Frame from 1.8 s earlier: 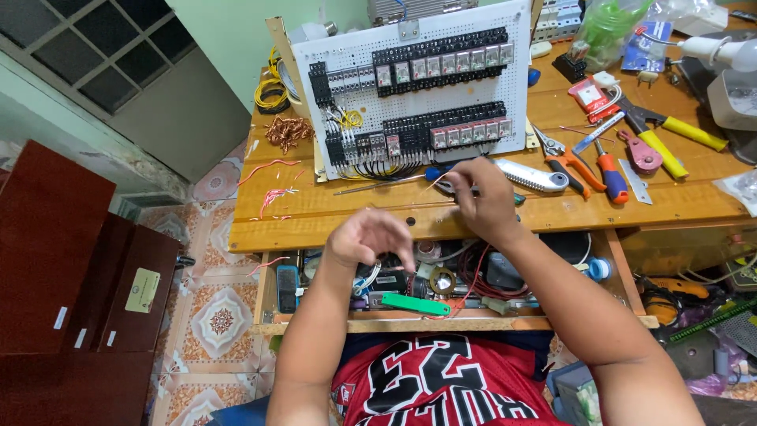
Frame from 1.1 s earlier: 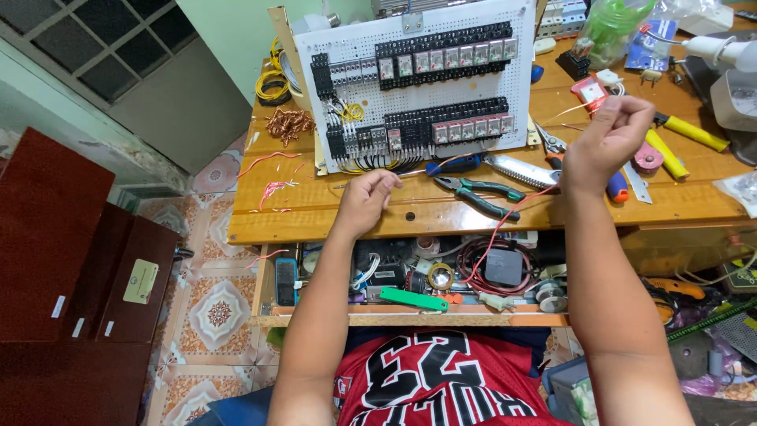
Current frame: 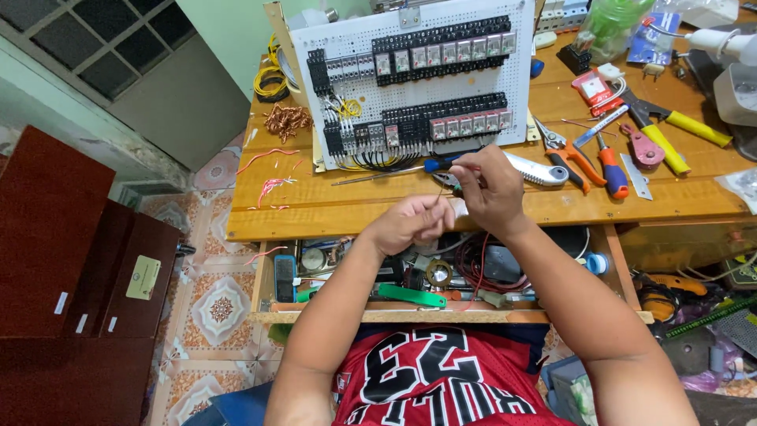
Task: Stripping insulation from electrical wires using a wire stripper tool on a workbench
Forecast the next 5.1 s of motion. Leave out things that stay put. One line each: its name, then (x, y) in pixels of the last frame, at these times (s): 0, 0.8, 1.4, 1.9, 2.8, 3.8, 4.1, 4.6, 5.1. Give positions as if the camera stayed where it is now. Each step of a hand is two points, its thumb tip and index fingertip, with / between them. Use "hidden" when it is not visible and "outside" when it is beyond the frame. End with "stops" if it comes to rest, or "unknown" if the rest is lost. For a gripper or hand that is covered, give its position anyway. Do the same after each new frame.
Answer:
red insulated wire: (445, 192) (412, 189) (438, 183) (433, 187) (437, 195) (393, 200) (402, 200) (415, 213) (428, 223)
green and black pliers: (455, 183) (455, 183) (455, 183) (455, 183) (455, 183) (415, 186) (398, 184) (419, 172) (424, 173)
left hand: (444, 203)/(453, 224) (356, 179)/(373, 145) (432, 192)/(442, 195) (437, 192)/(440, 199) (435, 201)/(438, 213) (366, 165)/(379, 162) (389, 159)/(402, 157) (405, 157)/(419, 157) (409, 158)/(420, 158)
right hand: (453, 167)/(454, 162) (428, 193)/(425, 192) (443, 172)/(444, 175) (433, 185)/(431, 189) (439, 190)/(440, 204) (457, 167)/(459, 172) (438, 188)/(441, 183) (448, 182)/(466, 179) (450, 182)/(466, 175)

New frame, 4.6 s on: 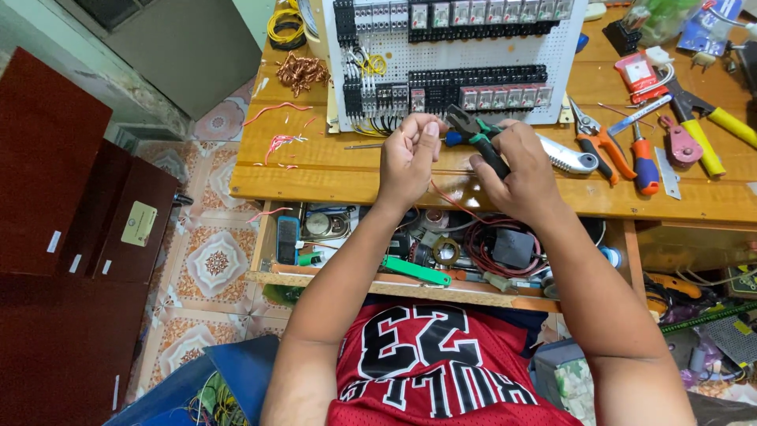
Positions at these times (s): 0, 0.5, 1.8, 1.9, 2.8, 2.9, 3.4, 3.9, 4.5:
red insulated wire: (435, 187) (447, 199) (458, 162) (452, 183) (364, 214) (375, 217) (446, 188) (488, 191) (471, 173)
green and black pliers: (481, 140) (482, 143) (493, 126) (468, 137) (311, 162) (321, 182) (473, 174) (508, 142) (514, 133)
left hand: (433, 124)/(447, 126) (437, 126)/(448, 128) (447, 147)/(445, 145) (421, 154)/(438, 162) (346, 229)/(354, 223) (361, 233)/(368, 225) (438, 179)/(435, 172) (487, 187)/(490, 178) (469, 175)/(479, 164)
right hand: (475, 157)/(494, 155) (475, 157)/(493, 151) (484, 138)/(491, 150) (466, 154)/(476, 156) (347, 182)/(359, 170) (355, 206)/(367, 199) (448, 199)/(464, 193) (465, 174)/(480, 168) (467, 168)/(484, 153)

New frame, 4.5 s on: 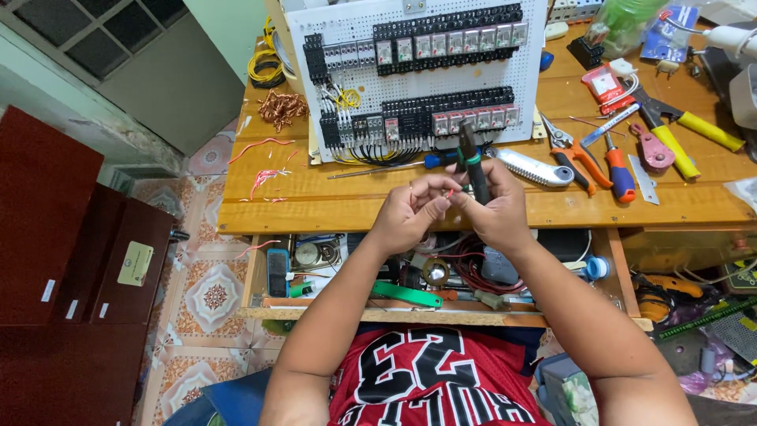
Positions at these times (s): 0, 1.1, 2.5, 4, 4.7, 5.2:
red insulated wire: (451, 194) (392, 237) (392, 249) (382, 238) (338, 236) (356, 241)
green and black pliers: (472, 162) (438, 176) (430, 183) (416, 173) (317, 194) (414, 188)
left hand: (448, 197)/(457, 185) (398, 159)/(397, 154) (430, 187)/(411, 176) (380, 198)/(382, 209) (330, 271)/(334, 272) (353, 277)/(357, 278)
right hand: (446, 189)/(461, 174) (448, 188)/(459, 181) (442, 194)/(452, 184) (424, 188)/(436, 180) (344, 205)/(341, 187) (434, 201)/(443, 184)

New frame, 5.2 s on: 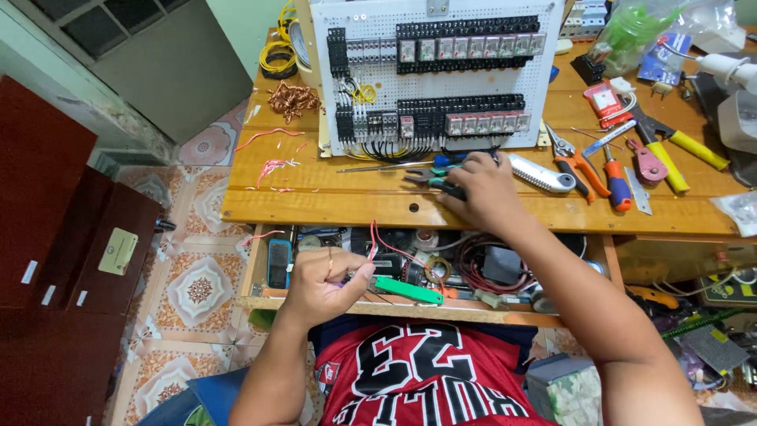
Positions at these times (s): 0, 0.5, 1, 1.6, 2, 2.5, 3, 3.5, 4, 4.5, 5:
red insulated wire: (375, 232) (425, 200) (450, 197) (450, 196) (452, 201) (446, 188) (432, 193) (450, 188) (446, 200) (442, 193) (459, 169)
green and black pliers: (440, 181) (471, 187) (474, 187) (496, 182) (496, 182) (496, 182) (496, 182) (496, 182) (475, 183) (472, 183) (488, 154)
left hand: (370, 267)/(374, 268) (436, 228)/(432, 226) (461, 226)/(454, 227) (440, 183)/(436, 178) (459, 193)/(459, 189) (431, 179)/(432, 176) (403, 164)/(401, 163) (455, 178)/(456, 182) (422, 164)/(420, 165) (435, 176)/(429, 172) (432, 174)/(427, 174)
right hand: (442, 200)/(451, 184) (463, 198)/(478, 189) (466, 191)/(465, 178) (451, 206)/(449, 203) (441, 210)/(446, 206) (462, 197)/(466, 193) (474, 223)/(474, 222) (444, 187)/(449, 191) (472, 184)/(487, 171) (465, 195)/(483, 190) (487, 170)/(496, 171)

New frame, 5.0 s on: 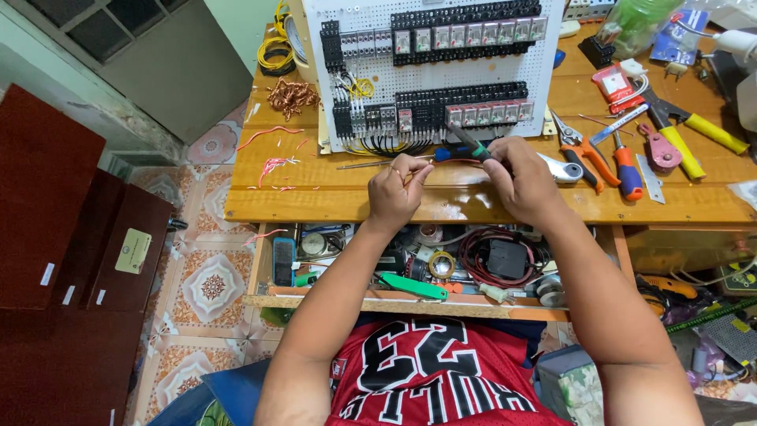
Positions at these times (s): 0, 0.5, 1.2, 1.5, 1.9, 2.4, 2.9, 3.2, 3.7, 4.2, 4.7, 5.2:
red insulated wire: (459, 162) (436, 163) (467, 160) (466, 159) (470, 161) (469, 161) (420, 164) (425, 158) (378, 192) (320, 243) (342, 205) (424, 222)
green and black pliers: (477, 149) (468, 164) (445, 179) (444, 178) (449, 177) (451, 174) (455, 163) (459, 159) (397, 161) (323, 184) (414, 170) (470, 181)
left hand: (431, 167)/(426, 168) (431, 166)/(425, 165) (421, 162)/(418, 164) (419, 161)/(417, 163) (421, 159)/(417, 159) (442, 180)/(414, 170) (446, 176)/(425, 194) (435, 162)/(424, 168) (379, 175)/(378, 164) (308, 230)/(315, 223) (318, 234)/(316, 238) (407, 191)/(410, 188)
right hand: (487, 162)/(497, 163) (459, 182)/(468, 185) (449, 196)/(462, 198) (451, 196)/(462, 198) (451, 195)/(468, 196) (451, 189)/(465, 194) (452, 169)/(449, 191) (461, 163)/(459, 179) (408, 174)/(419, 176) (337, 201)/(342, 179) (425, 194)/(440, 183) (477, 201)/(494, 190)

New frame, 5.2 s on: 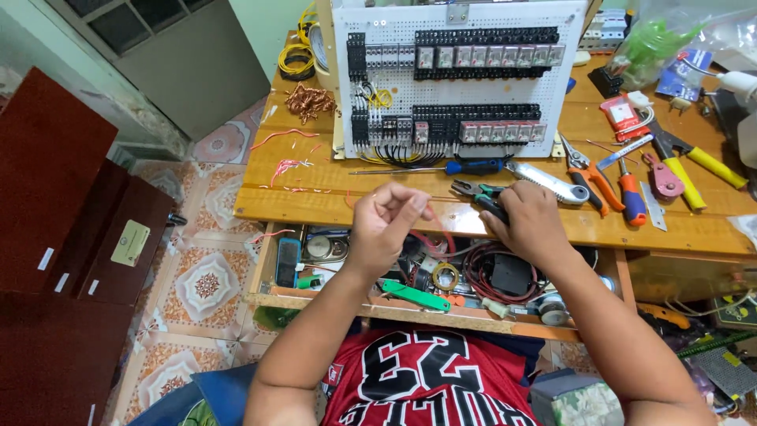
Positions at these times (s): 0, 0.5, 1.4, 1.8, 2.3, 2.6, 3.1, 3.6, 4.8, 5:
red insulated wire: (442, 230) (467, 204) (492, 198) (481, 207) (448, 223) (460, 224) (498, 224) (490, 221) (432, 215) (438, 221)
green and black pliers: (483, 195) (494, 196) (494, 196) (494, 196) (496, 196) (503, 201) (705, 174) (675, 194) (670, 204) (670, 204)
left hand: (428, 198)/(431, 196) (461, 183)/(469, 176) (451, 202)/(450, 198) (423, 196)/(420, 195) (400, 203)/(401, 198) (400, 202)/(400, 197) (399, 199)/(397, 200) (397, 193)/(395, 192) (430, 212)/(426, 214) (434, 225)/(427, 229)
right hand: (487, 216)/(505, 206) (482, 205)/(483, 187) (530, 202)/(536, 194) (544, 225)/(550, 222) (497, 220)/(506, 184) (503, 228)/(518, 199) (676, 187)/(706, 189) (657, 219)/(696, 218) (435, 217)/(443, 213) (441, 219)/(452, 213)

